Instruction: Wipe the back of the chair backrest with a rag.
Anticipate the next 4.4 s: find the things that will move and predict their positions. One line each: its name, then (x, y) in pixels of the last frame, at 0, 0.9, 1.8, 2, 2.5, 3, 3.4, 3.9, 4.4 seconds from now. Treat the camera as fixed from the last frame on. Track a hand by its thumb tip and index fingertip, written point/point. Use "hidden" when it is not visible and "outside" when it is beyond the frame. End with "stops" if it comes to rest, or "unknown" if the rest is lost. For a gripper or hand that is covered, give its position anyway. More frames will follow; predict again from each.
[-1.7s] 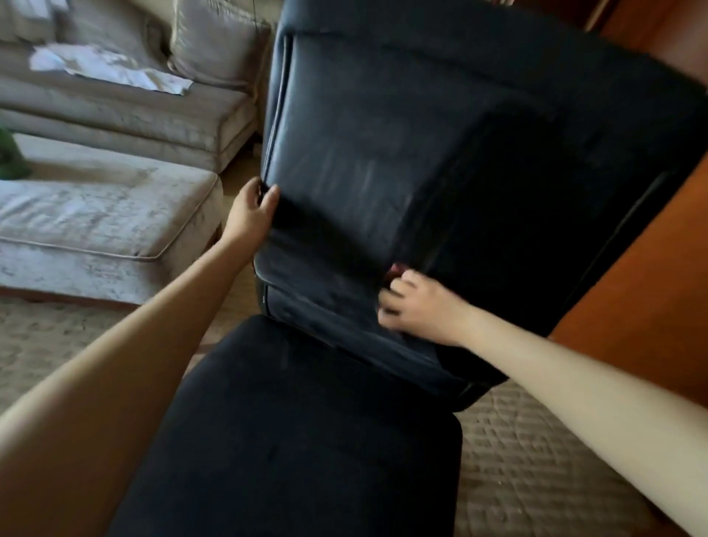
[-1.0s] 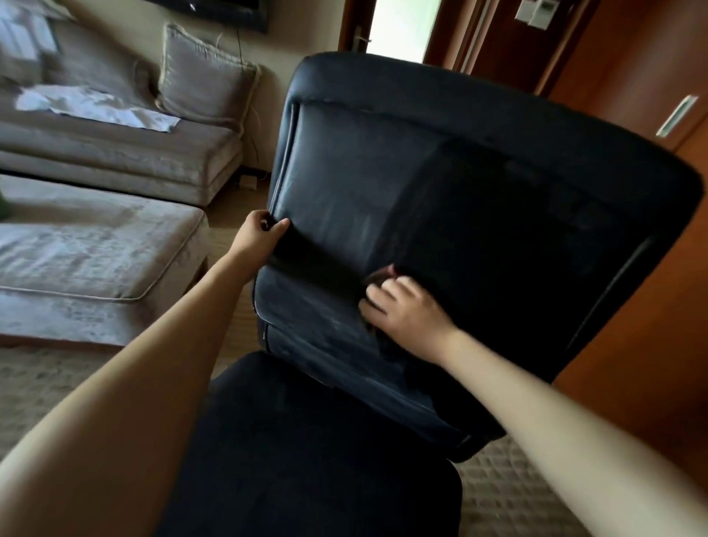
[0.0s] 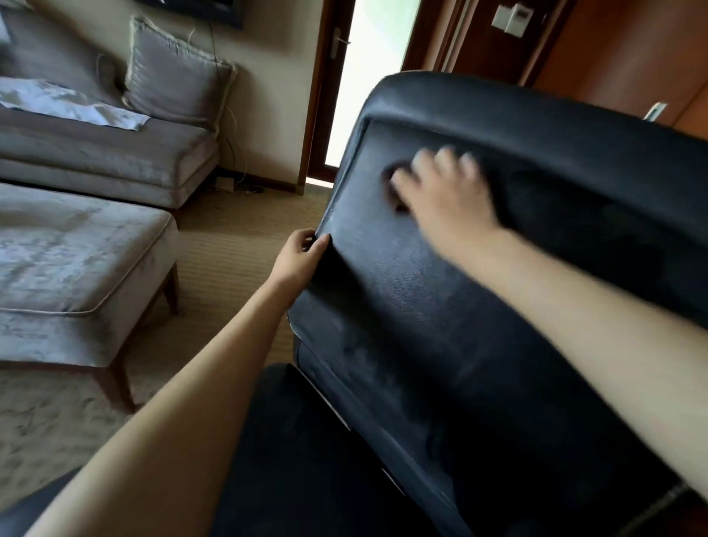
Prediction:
dark brown rag: (400, 185) (337, 250) (320, 351) (405, 458) (361, 358) (441, 272) (441, 474) (604, 403) (474, 517)
black leather office chair: (431, 365) (400, 366) (378, 372) (379, 372) (386, 372) (397, 369) (390, 389) (405, 395) (408, 408)
left hand: (325, 234)/(318, 232) (288, 256)/(310, 275) (279, 317)/(299, 325) (276, 324)/(287, 334) (293, 312)/(296, 304) (319, 330)/(302, 307) (336, 351)/(308, 315) (363, 357)/(341, 314) (374, 367)/(375, 312)
right hand: (420, 185)/(413, 178) (359, 249)/(353, 238) (332, 380)/(330, 363) (426, 478)/(419, 450) (384, 364)/(380, 356) (474, 273)/(467, 265) (458, 495)/(458, 477) (636, 415)/(602, 394) (499, 518)/(498, 514)

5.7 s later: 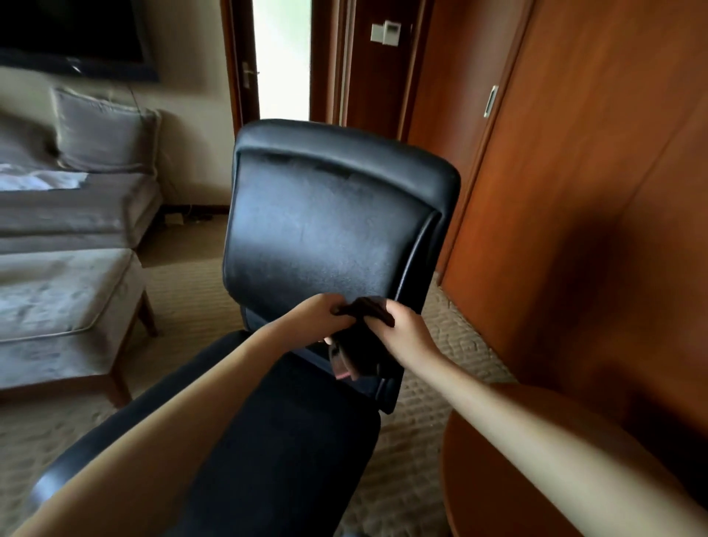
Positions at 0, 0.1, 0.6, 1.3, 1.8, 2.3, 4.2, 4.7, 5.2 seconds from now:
dark brown rag: (358, 337) (373, 337) (395, 385) (425, 379) (408, 376) (445, 368) (479, 507) outside outside
left hand: (352, 319)/(344, 322) (366, 330)/(356, 329) (401, 337)/(398, 337) (401, 330)/(382, 334) (397, 314)/(399, 319) (432, 300)/(438, 293) (476, 465)/(483, 467) (493, 514)/(529, 535) outside
right hand: (366, 318)/(360, 303) (381, 317)/(374, 312) (411, 334)/(422, 331) (482, 308)/(476, 301) (493, 311)/(488, 299) (471, 309)/(467, 303) unknown

